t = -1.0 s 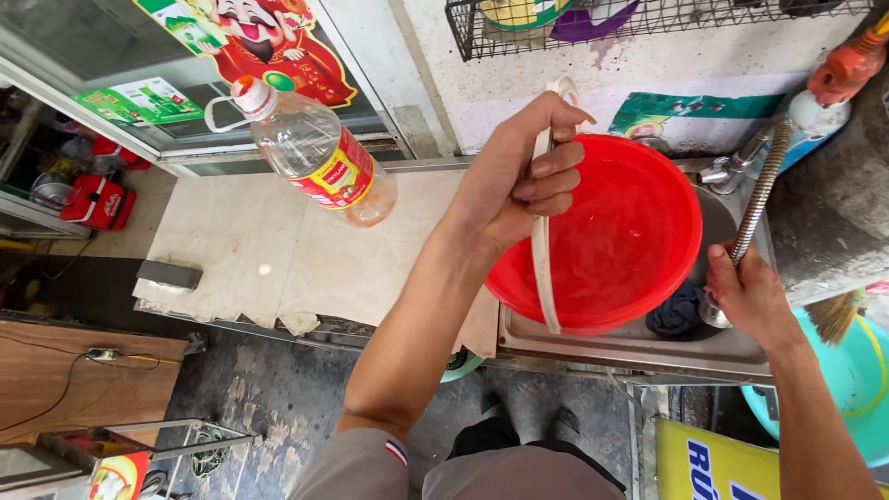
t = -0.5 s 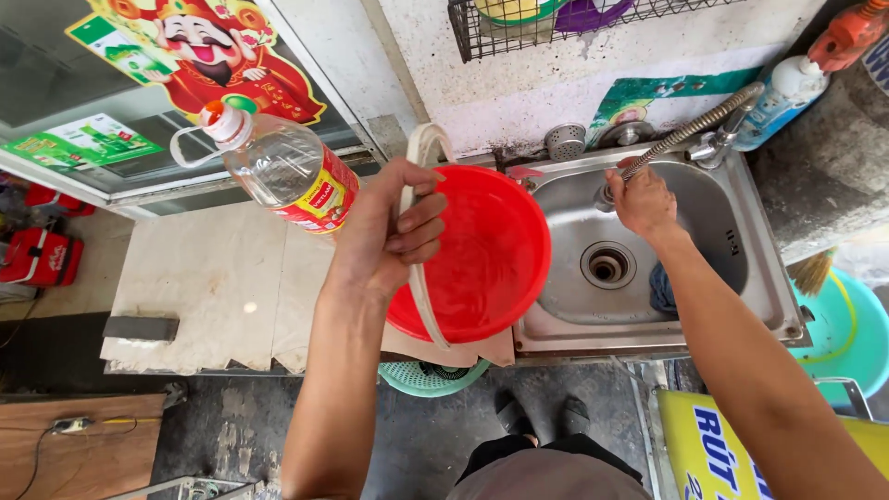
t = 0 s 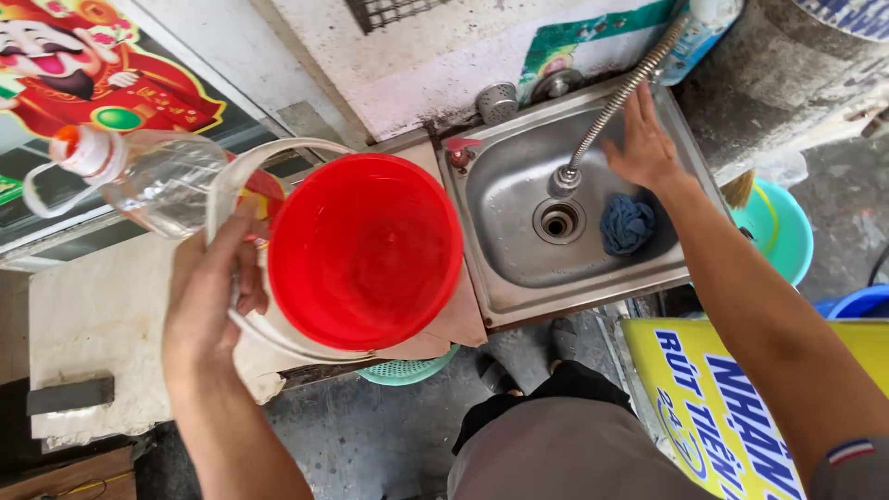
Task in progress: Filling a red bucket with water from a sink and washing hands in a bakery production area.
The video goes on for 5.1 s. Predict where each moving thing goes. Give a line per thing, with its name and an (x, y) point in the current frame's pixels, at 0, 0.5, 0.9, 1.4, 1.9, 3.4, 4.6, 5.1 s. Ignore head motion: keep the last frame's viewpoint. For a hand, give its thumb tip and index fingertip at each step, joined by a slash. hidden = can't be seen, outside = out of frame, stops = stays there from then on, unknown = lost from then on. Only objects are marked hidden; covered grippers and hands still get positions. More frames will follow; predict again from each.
chrome faucet lever: (635, 92) (625, 74) stops
left hand: (240, 210)/(256, 231) (525, 188)/(509, 170) (512, 182)/(508, 180) (649, 224)/(616, 222) (619, 180)/(593, 181) (645, 246)/(618, 239) (616, 216)/(594, 217) (515, 198)/(530, 190)
right hand: (599, 148)/(628, 83) (569, 148)/(558, 145) (512, 175)/(514, 189) (495, 184)/(504, 198) (495, 182)/(505, 196) (492, 187)/(502, 200) (494, 187)/(501, 197) (524, 164)/(515, 173)

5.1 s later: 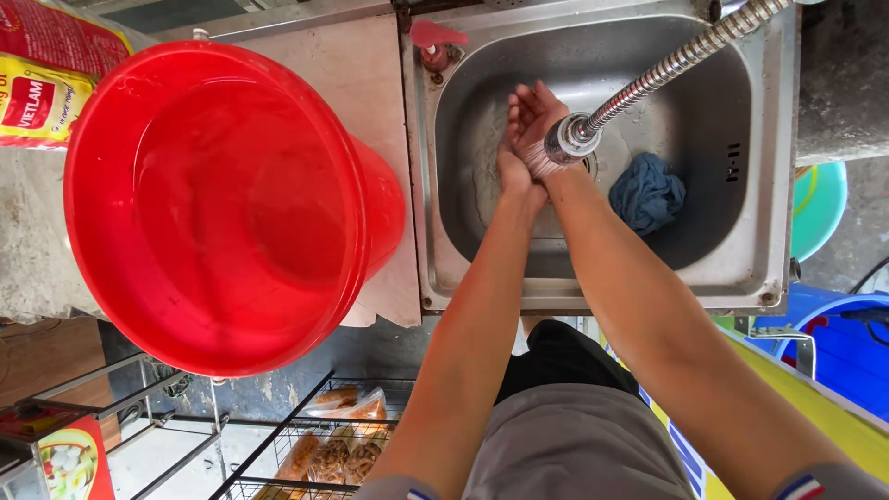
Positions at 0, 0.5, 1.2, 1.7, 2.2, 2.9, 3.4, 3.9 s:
left hand: (510, 129)/(532, 122) (557, 98)/(585, 105) (580, 96)/(561, 118) (578, 97)/(572, 134) (542, 125)/(540, 121) (602, 179)/(606, 190) (532, 116)/(536, 125) (517, 179)/(505, 165)
right hand: (532, 84)/(516, 96) (508, 207)/(488, 210) (459, 252)/(449, 204) (490, 246)/(520, 203) (518, 112)/(520, 131) (486, 123)/(498, 121) (526, 165)/(522, 157) outside

